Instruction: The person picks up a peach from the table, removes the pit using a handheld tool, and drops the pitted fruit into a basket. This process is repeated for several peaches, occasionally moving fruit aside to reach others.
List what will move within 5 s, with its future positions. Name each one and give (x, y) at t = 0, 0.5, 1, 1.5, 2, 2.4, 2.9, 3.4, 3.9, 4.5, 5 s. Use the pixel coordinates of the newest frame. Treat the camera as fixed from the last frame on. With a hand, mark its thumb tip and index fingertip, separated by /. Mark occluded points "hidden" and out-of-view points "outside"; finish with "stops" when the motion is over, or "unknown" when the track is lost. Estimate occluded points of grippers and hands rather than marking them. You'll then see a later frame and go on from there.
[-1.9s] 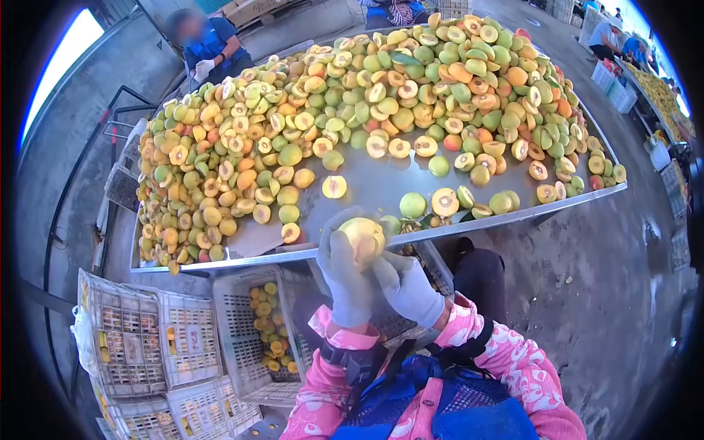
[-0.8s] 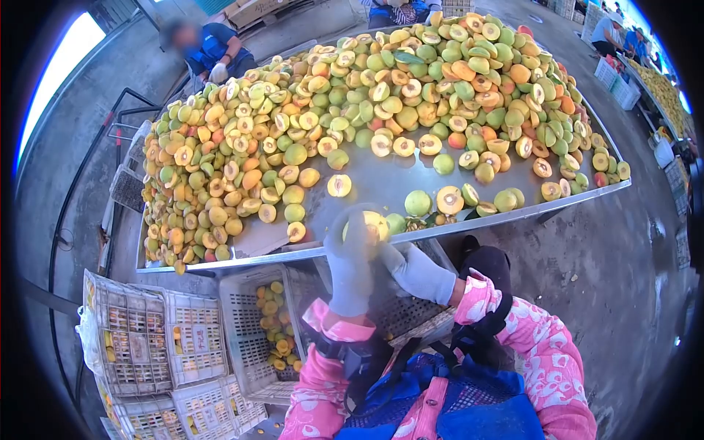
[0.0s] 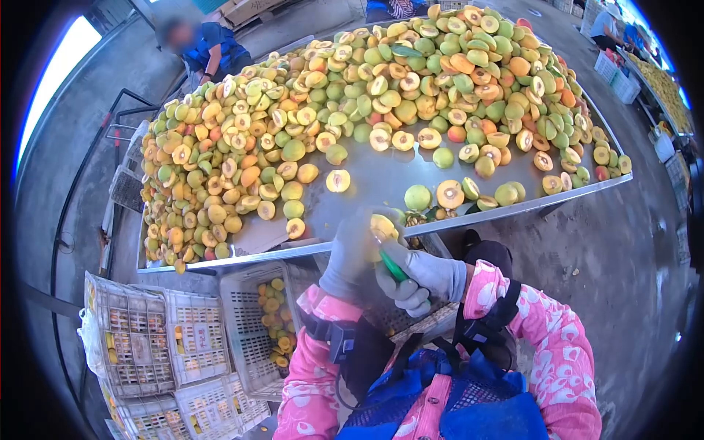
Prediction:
green-handled pitting tool: (391, 262) (388, 274) (380, 276) (401, 265) (377, 230) (373, 253) (379, 275) (386, 265) (391, 262) (411, 245) (388, 242)
yellow peach half: (382, 231) (385, 236) (319, 259) hidden hidden hidden hidden hidden hidden hidden hidden
yellow-orange peach half: (338, 180) (338, 180) (338, 180) (337, 178) (363, 208) (362, 244) (371, 249) (384, 238) (235, 297) hidden hidden
green peach half: (337, 154) (337, 154) (337, 154) (337, 154) (337, 154) (337, 154) (337, 154) (337, 154) (337, 154) (358, 175) (382, 231)
left hand: (391, 225)/(397, 218) (374, 219)/(386, 210) (297, 250)/(307, 243) (335, 177)/(316, 165) (355, 204)/(360, 199) (355, 227)/(369, 220) (359, 229)/(378, 230) (374, 217)/(392, 218) (238, 256)/(224, 255) (363, 171)/(350, 167) (374, 222)/(380, 217)
right hand: (388, 240)/(392, 289) (390, 250)/(392, 297) (379, 273)/(381, 285) (401, 272)/(408, 267) (377, 242)/(377, 243) (371, 265)/(365, 272) (379, 261)/(376, 294) (392, 245)/(387, 283) (390, 266)/(399, 263) (404, 252)/(409, 243) (389, 254)/(386, 262)

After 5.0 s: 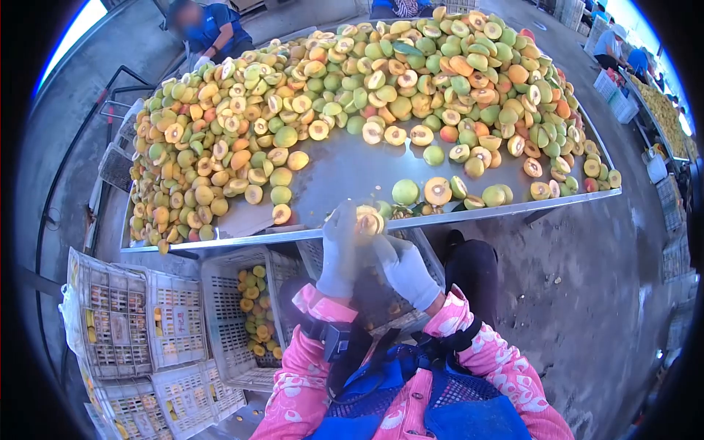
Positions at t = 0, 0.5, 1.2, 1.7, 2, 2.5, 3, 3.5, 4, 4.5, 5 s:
green-handled pitting tool: (374, 231) (376, 244) (380, 265) (372, 262) (378, 264) (369, 247) (360, 247) (374, 281) (387, 260) (439, 181) (435, 61)
green peach half: (368, 220) (364, 231) (380, 232) (323, 255) (223, 311) hidden hidden hidden hidden hidden hidden
small orange peach half: (280, 214) (280, 214) (280, 214) (280, 214) (280, 214) (313, 201) (354, 235) (371, 247) (285, 254) hidden hidden
left hand: (361, 210)/(368, 207) (352, 215)/(367, 214) (377, 216)/(394, 231) (303, 238)/(315, 233) (229, 247)/(219, 245) (318, 198)/(307, 193) (331, 217)/(358, 210) (365, 226)/(385, 215) (280, 243)/(279, 237) (294, 221)/(294, 212) (331, 115)/(322, 105)
right hand: (374, 243)/(370, 251) (365, 268)/(364, 256) (383, 241)/(382, 285) (370, 274)/(375, 285) (378, 270)/(390, 266) (366, 252)/(367, 246) (359, 265)/(361, 263) (374, 258)/(384, 302) (382, 264)/(390, 268) (442, 178)/(452, 177) (435, 68)/(437, 61)

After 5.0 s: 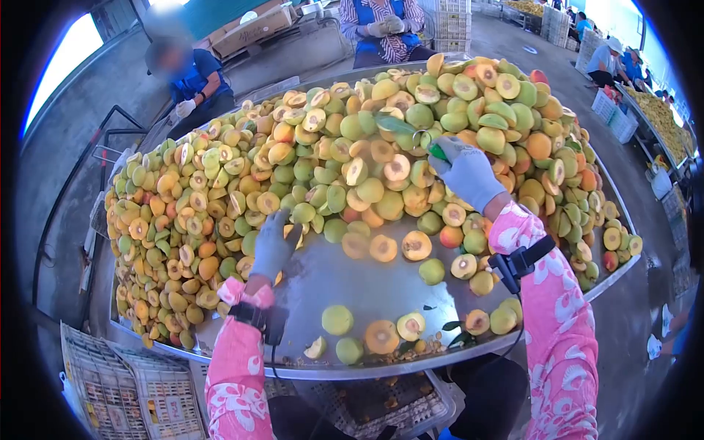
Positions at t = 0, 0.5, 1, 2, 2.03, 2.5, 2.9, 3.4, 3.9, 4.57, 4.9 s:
green-handled pitting tool: (433, 148) (399, 125) (374, 207) (487, 209) (488, 208) (477, 240) (475, 239) (406, 322) (353, 428) (333, 427) (325, 409)
large orange peach half: hidden hidden hidden hidden hidden hidden (346, 219) (332, 347) (322, 428) (309, 414) (306, 410)
heap of peach halves: (374, 170) (360, 168) (354, 237) (367, 258) (366, 258) (382, 268) (384, 274) stops
left hand: (300, 228)/(289, 213) (334, 169)/(312, 147) (346, 232)/(340, 210) (303, 233)/(296, 221) (308, 237)/(301, 224) (318, 207)/(297, 194) (344, 217)/(331, 209) (331, 348)/(335, 329) (285, 423)/(311, 391) (301, 409)/(306, 395) (296, 412)/(293, 384)
right hand: (434, 161)/(437, 148) (401, 129)/(400, 120) (371, 210)/(378, 203) (486, 212)/(486, 199) (486, 211)/(486, 199) (472, 243)/(476, 236) (470, 240)/(474, 232) (398, 342)/(401, 323) (346, 438)/(351, 422) (334, 436)/(335, 422) (327, 420)/(327, 418)

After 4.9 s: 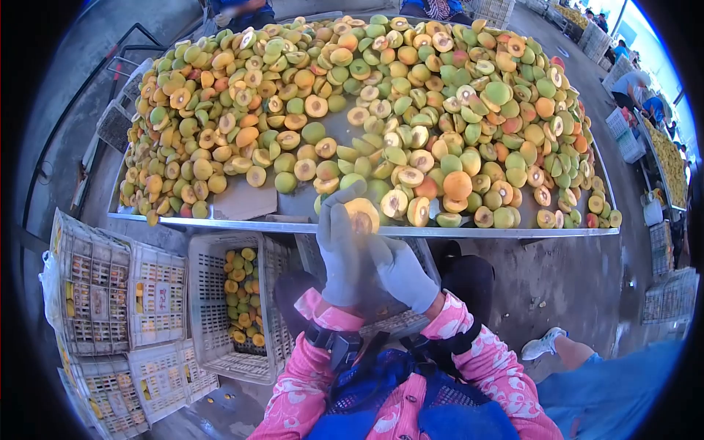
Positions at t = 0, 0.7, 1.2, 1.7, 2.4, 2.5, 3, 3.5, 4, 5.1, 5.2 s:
green-handled pitting tool: (367, 233) (381, 251) (381, 258) (372, 250) (391, 271) (396, 266) (395, 270) (383, 257) (382, 254) (377, 275) (375, 275)
large orange peach half: (361, 217) (376, 220) (381, 216) (373, 213) (349, 211) (343, 215) (337, 226) hidden hidden hidden hidden
yellow-green peach half: (305, 169) (305, 169) (305, 169) (305, 169) (305, 169) (305, 169) (305, 169) (305, 169) hidden (374, 280) (374, 274)
left hand: (356, 212)/(352, 192) (363, 205)/(379, 199) (365, 201)/(380, 195) (369, 206)/(380, 196) (349, 202)/(347, 193) (330, 203)/(337, 195) (324, 215)/(333, 204) (224, 228)/(208, 222) (307, 178)/(301, 166) (355, 255)/(372, 235) (354, 254)/(364, 229)
right hand: (370, 243)/(364, 249) (383, 235)/(374, 267) (388, 230)/(376, 273) (377, 224)/(369, 271) (392, 276)/(401, 285) (395, 272)/(405, 267) (393, 271)/(408, 271) (380, 267)/(389, 266) (381, 262)/(385, 262) (379, 289)/(371, 299) (378, 287)/(370, 305)

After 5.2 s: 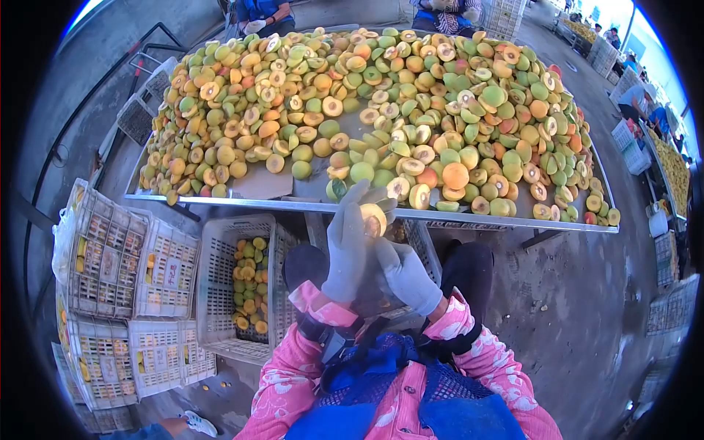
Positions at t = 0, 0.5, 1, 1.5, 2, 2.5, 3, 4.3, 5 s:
green-handled pitting tool: (375, 233) (387, 252) (386, 241) (363, 220) (384, 228) (374, 216) (364, 207) (371, 197) (374, 214)
yellow-green peach half: (373, 220) (386, 214) (359, 195) (329, 210) (278, 209) (344, 179) (356, 190) (370, 181) (374, 178)
left hand: (357, 207)/(367, 190) (373, 197)/(390, 195) (365, 192)/(362, 188) (334, 210)/(335, 203) (285, 202)/(280, 197) (339, 170)/(336, 171) (359, 185)/(358, 172) (364, 172)/(367, 163) (362, 156)/(379, 169)
right hand: (378, 243)/(370, 263) (393, 230)/(380, 272) (388, 230)/(385, 256) (358, 232)/(353, 237) (375, 234)/(384, 226) (369, 225)/(369, 230) (364, 234)/(361, 223) (372, 209)/(365, 219) (375, 198)/(369, 233)

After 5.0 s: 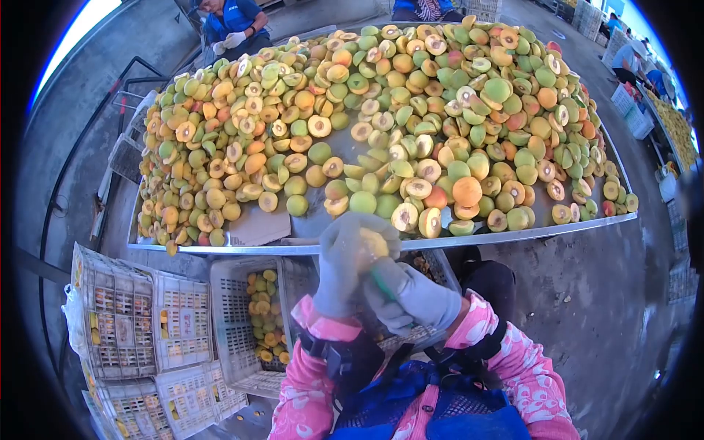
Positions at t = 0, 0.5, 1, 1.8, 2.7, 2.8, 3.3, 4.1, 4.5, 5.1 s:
green-handled pitting tool: (381, 280) (385, 280) (400, 295) (394, 283) (350, 269) (351, 271) (368, 288) (397, 271) (359, 239) (356, 257)
yellow-green peach half: (374, 243) (384, 244) (339, 248) (235, 311) hidden hidden hidden hidden hidden hidden
yellow peach half: (337, 205) (337, 205) (337, 205) (337, 205) (341, 258) (345, 259) (365, 255) hidden hidden hidden
orange-green peach half: (337, 189) (337, 189) (337, 189) (337, 189) (337, 189) (337, 189) (337, 189) (332, 194) (346, 226) (345, 245)
left hand: (356, 217)/(379, 225) (376, 225)/(392, 231) (332, 237)/(336, 222) (292, 229)/(278, 222) (331, 252)/(335, 233) (328, 252)/(340, 235) (353, 242)/(376, 238) (342, 198)/(331, 183) (337, 216)/(342, 212) (337, 241)/(338, 230)
right hand: (378, 262)/(377, 301) (390, 255)/(389, 303) (397, 297)/(408, 297) (389, 293)/(399, 280) (348, 282)/(348, 284) (350, 284)/(351, 295) (367, 264)/(373, 309) (393, 274)/(398, 270) (365, 253)/(360, 250) (358, 271)/(353, 269)

